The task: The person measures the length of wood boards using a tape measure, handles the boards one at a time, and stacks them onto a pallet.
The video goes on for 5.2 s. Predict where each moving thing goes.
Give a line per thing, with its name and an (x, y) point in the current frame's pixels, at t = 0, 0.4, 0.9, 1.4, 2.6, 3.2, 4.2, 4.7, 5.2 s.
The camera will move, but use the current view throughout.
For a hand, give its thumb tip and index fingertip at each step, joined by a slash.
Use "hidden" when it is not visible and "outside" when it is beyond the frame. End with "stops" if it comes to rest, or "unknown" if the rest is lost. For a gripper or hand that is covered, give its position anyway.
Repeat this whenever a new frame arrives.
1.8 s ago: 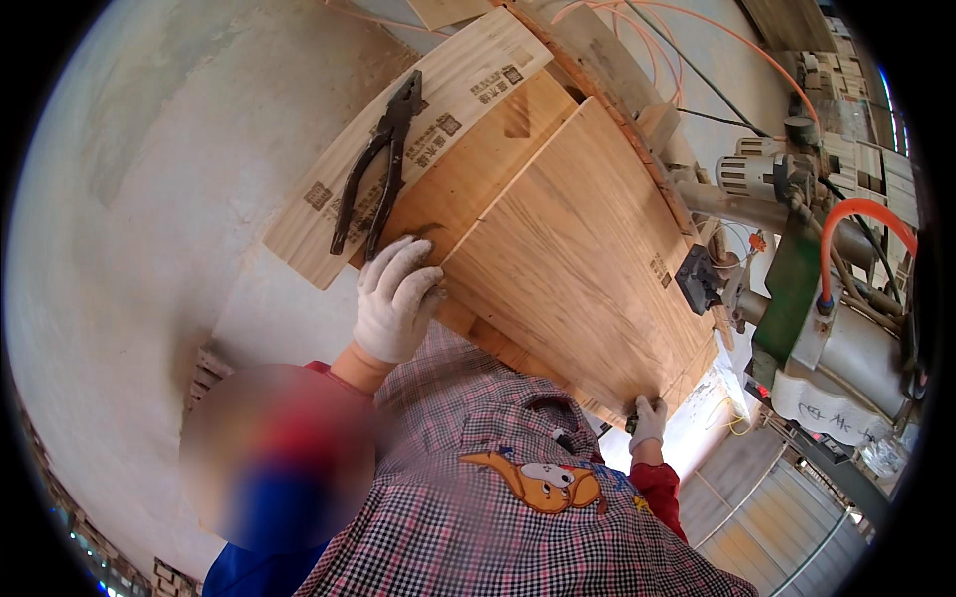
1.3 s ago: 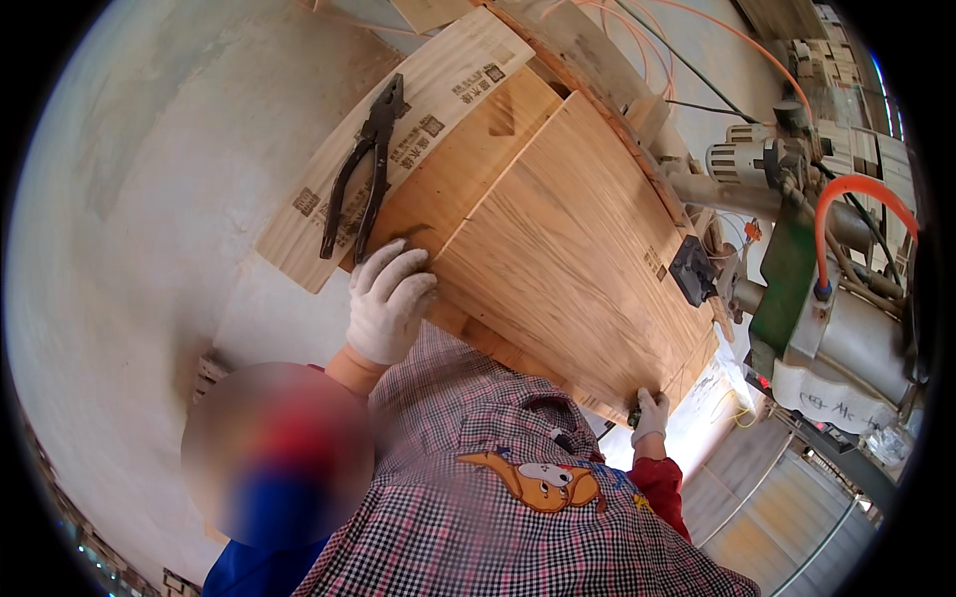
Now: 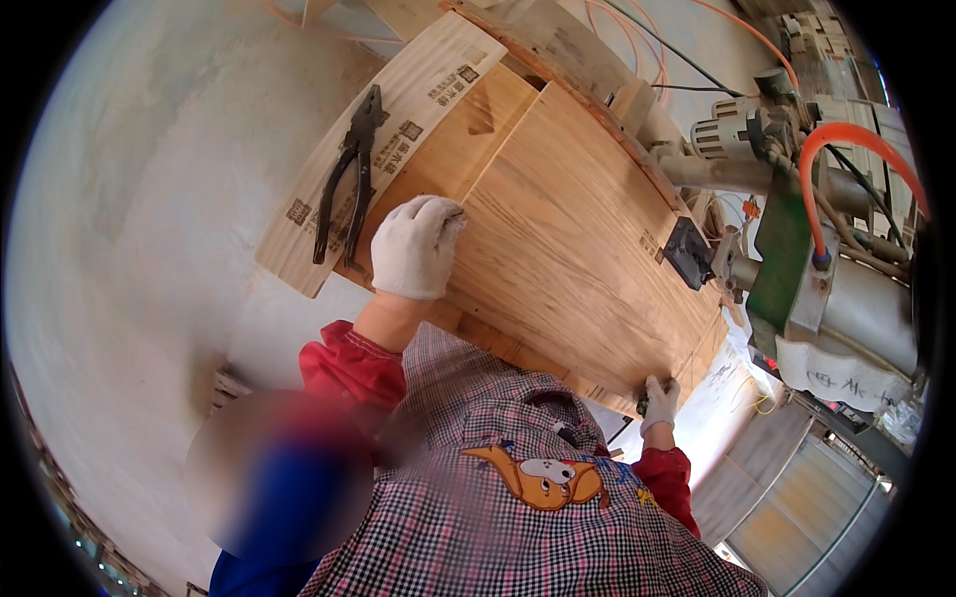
wood board with stamped logo: (571, 251) (568, 248) (566, 251) (571, 247) (574, 412) (480, 507) (353, 527) (354, 550) (354, 550)
green tape measure: (642, 404) (641, 403) (644, 410) (637, 408) (520, 443) (351, 492) (233, 417) (273, 441) (404, 436)
left hand: (458, 221)/(453, 209) (440, 289)/(424, 247) (393, 298)/(390, 247) (376, 303)/(380, 248) (419, 286)/(420, 270) (536, 446)/(534, 439) (337, 491)/(339, 480) (354, 499)/(364, 495) (427, 506)/(460, 499)
right hand: (651, 377)/(662, 376) (651, 376)/(662, 374) (662, 389)/(664, 387) (657, 394)/(659, 389) (576, 491)/(574, 486) (382, 548)/(383, 542) (258, 476)/(260, 468) (307, 503)/(307, 491) (450, 501)/(456, 481)

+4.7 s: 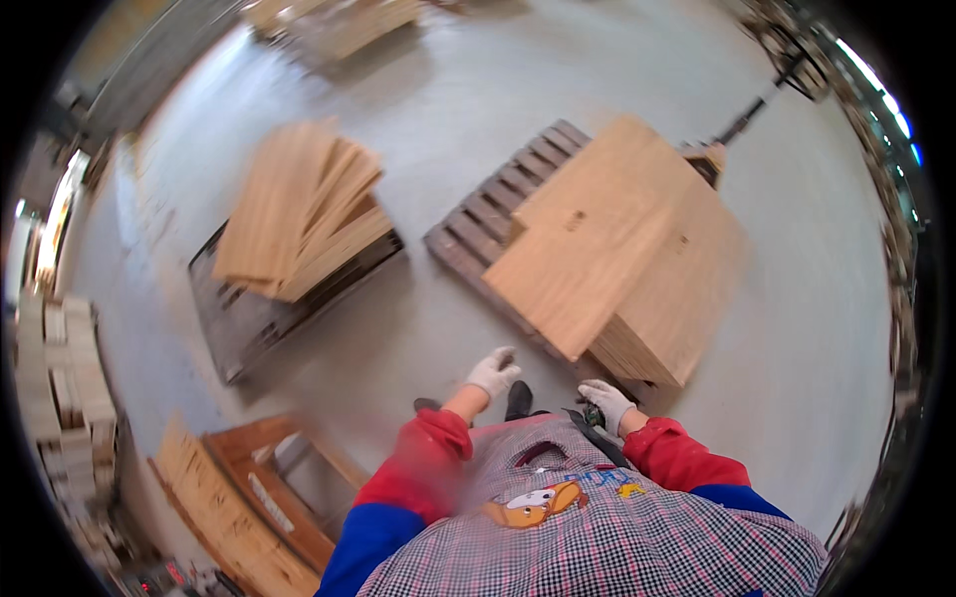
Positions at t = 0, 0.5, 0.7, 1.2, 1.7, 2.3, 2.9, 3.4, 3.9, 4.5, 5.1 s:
plain wood board: (273, 201) (273, 201) (273, 201) (273, 201) (273, 201) (273, 201) (273, 201) (291, 208) (293, 193) (266, 197) (180, 323)
green tape measure: (592, 413) (435, 402) (362, 410) (303, 428) (303, 428) (362, 424) (353, 406) (343, 476) (360, 532) outside outside
left hand: (519, 371)/(512, 348) (395, 442)/(362, 411) (325, 469)/(310, 451) (342, 498)/(341, 492) (385, 438)/(384, 439) (375, 422)/(363, 424) (364, 406)/(368, 400) (349, 478)/(347, 472) (367, 483)/(363, 482) outside outside
right hand: (582, 388)/(577, 386) (371, 424)/(370, 405) (318, 449)/(328, 445) (289, 392)/(306, 409) (377, 332)/(383, 335) (384, 301)/(383, 298) (365, 291)/(371, 295) (314, 278)/(324, 256) (319, 208)/(324, 219) (269, 173)/(268, 182) (173, 343)/(183, 348)

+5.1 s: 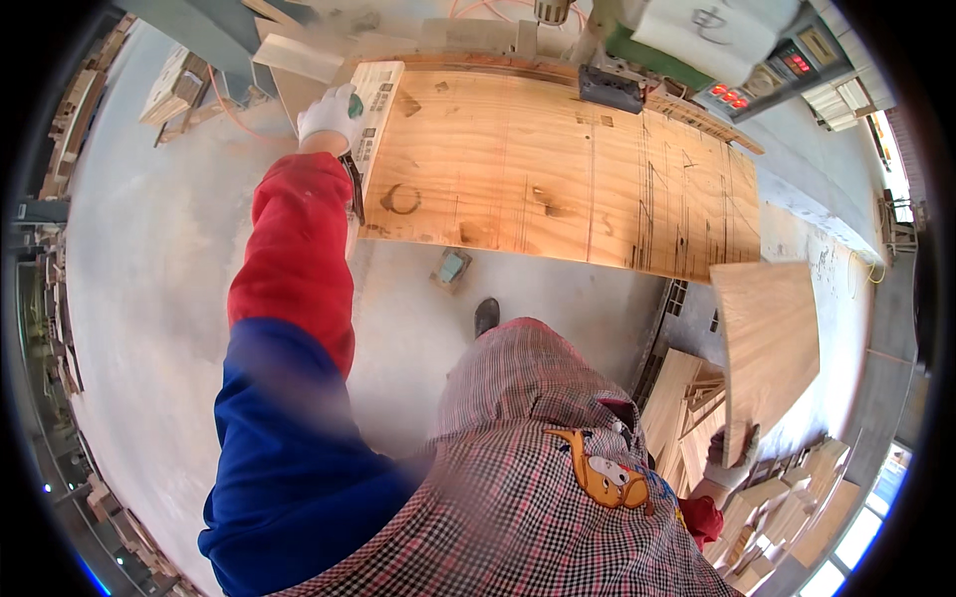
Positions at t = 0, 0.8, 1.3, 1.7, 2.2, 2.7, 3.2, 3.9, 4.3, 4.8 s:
plain wood board: (768, 346) (738, 317) (736, 312) (736, 307) (735, 308) (707, 306) (747, 272) (729, 310) (800, 373) (676, 263)
green tape measure: (353, 106) (375, 88) (378, 87) (380, 86) (383, 85) (364, 86) stops
left hand: (357, 112)/(351, 87) (374, 98)/(379, 68) (379, 97)/(383, 65) (379, 96)/(384, 64) (382, 95)/(386, 64) (525, 217)/(545, 172) (659, 292)/(674, 271) (677, 314)/(709, 264) (642, 362)/(627, 320) (584, 304)/(565, 262)
right hand: (759, 434)/(751, 422) (720, 392)/(713, 381) (714, 385)/(697, 373) (706, 383)/(692, 372) (696, 382)/(686, 370) (698, 378)/(686, 360) (755, 395)/(761, 360) (803, 364)/(810, 344) (835, 459)/(842, 448) (744, 364)/(735, 350)

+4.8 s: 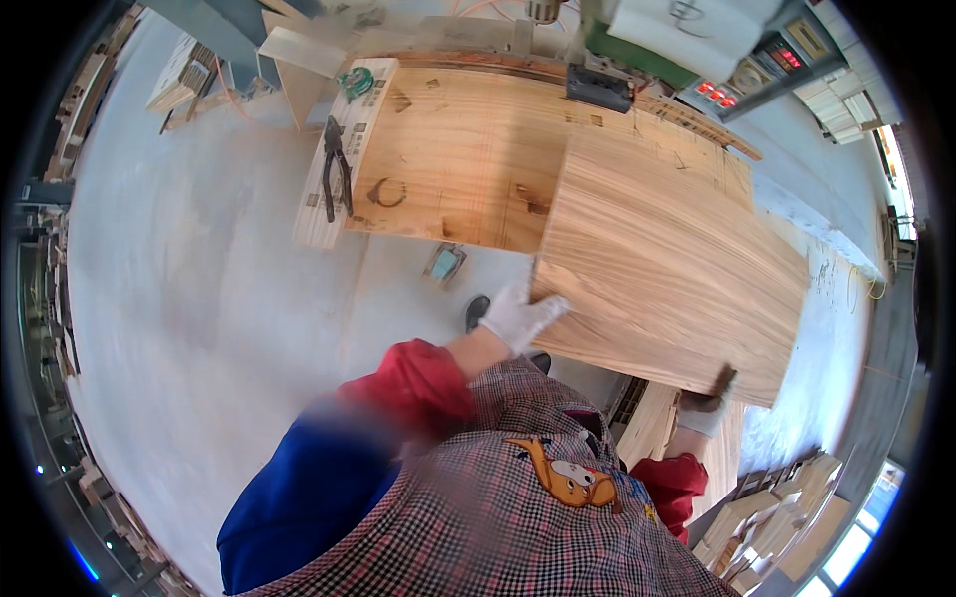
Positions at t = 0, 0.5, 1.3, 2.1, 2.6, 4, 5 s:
plain wood board: (669, 269) (576, 203) (558, 181) (542, 171) (539, 167) (537, 168) (482, 141)
left hand: (566, 305)/(550, 262) (429, 244)/(410, 216) (425, 260)/(413, 214) (422, 241)/(413, 202) (409, 230)/(377, 195) (416, 233)/(389, 198) (412, 228)/(405, 206)
right hand: (734, 375)/(726, 360) (658, 294)/(642, 295) (684, 321)/(721, 260) (684, 303)/(716, 242) (691, 302)/(723, 243) (687, 293)/(722, 237) unknown

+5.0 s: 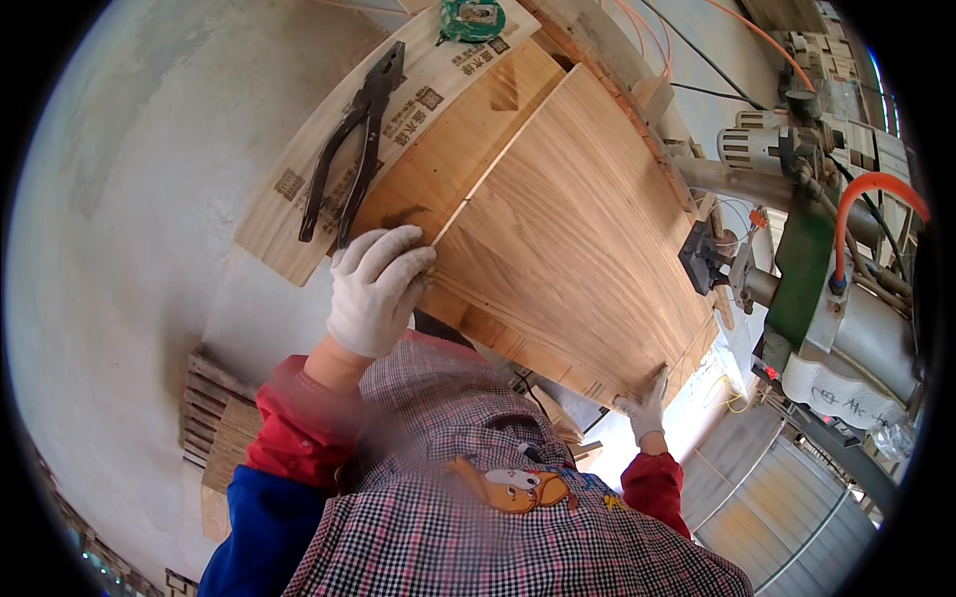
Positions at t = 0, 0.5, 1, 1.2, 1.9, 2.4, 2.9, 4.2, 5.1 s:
plain wood board: (575, 242) (602, 238) (619, 267) (596, 249) (578, 245) (575, 238) (579, 243) (578, 246) (590, 245)
left hand: (418, 282)/(427, 254) (405, 272)/(413, 248) (407, 262)/(414, 236) (415, 267)/(424, 241) (422, 276)/(434, 250) unknown

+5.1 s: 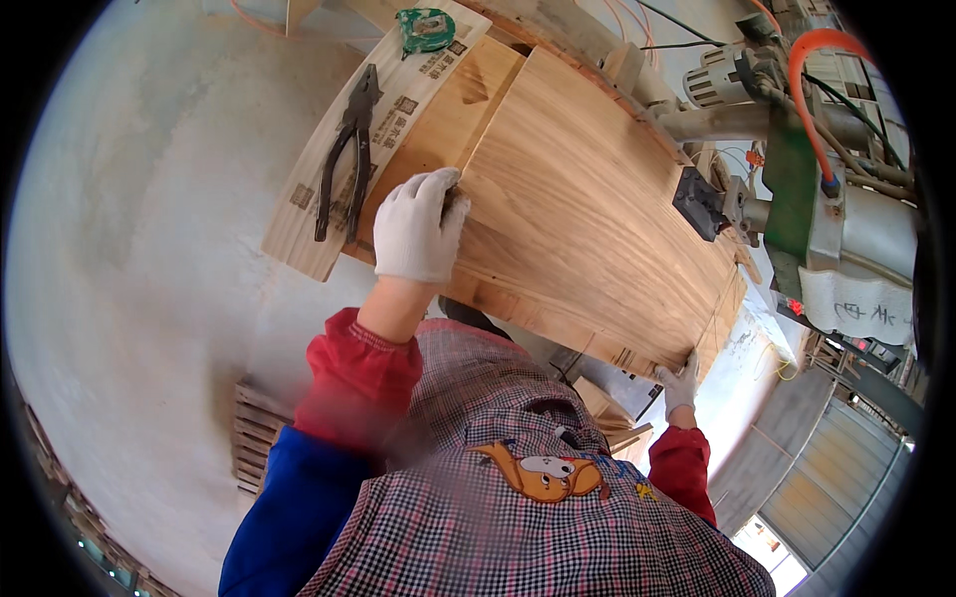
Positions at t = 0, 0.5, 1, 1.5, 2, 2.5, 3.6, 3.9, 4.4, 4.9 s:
plain wood board: (586, 212) (567, 215) (578, 207) (600, 192) stops
black pliers: (350, 146) (350, 146) (350, 146) (356, 112) (369, 126) (495, 178) (586, 189) (586, 189) (548, 150) (536, 144)
left hand: (458, 203)/(451, 179) (451, 150)/(455, 139) (490, 102)/(493, 94) (384, 152)/(390, 138) (382, 149)/(384, 140) (435, 136)/(444, 132) (488, 104)/(491, 99) (497, 108)/(499, 100) (492, 109)/(495, 89) (491, 107)/(495, 85)
right hand: (658, 371)/(689, 349) (652, 374)/(686, 351) (653, 374)/(689, 349) (668, 372)/(702, 348) (401, 217)/(402, 176) (484, 194)/(475, 170) (575, 194)/(567, 186) (573, 196)/(568, 185) (541, 198)/(560, 142) (533, 192)/(554, 135)

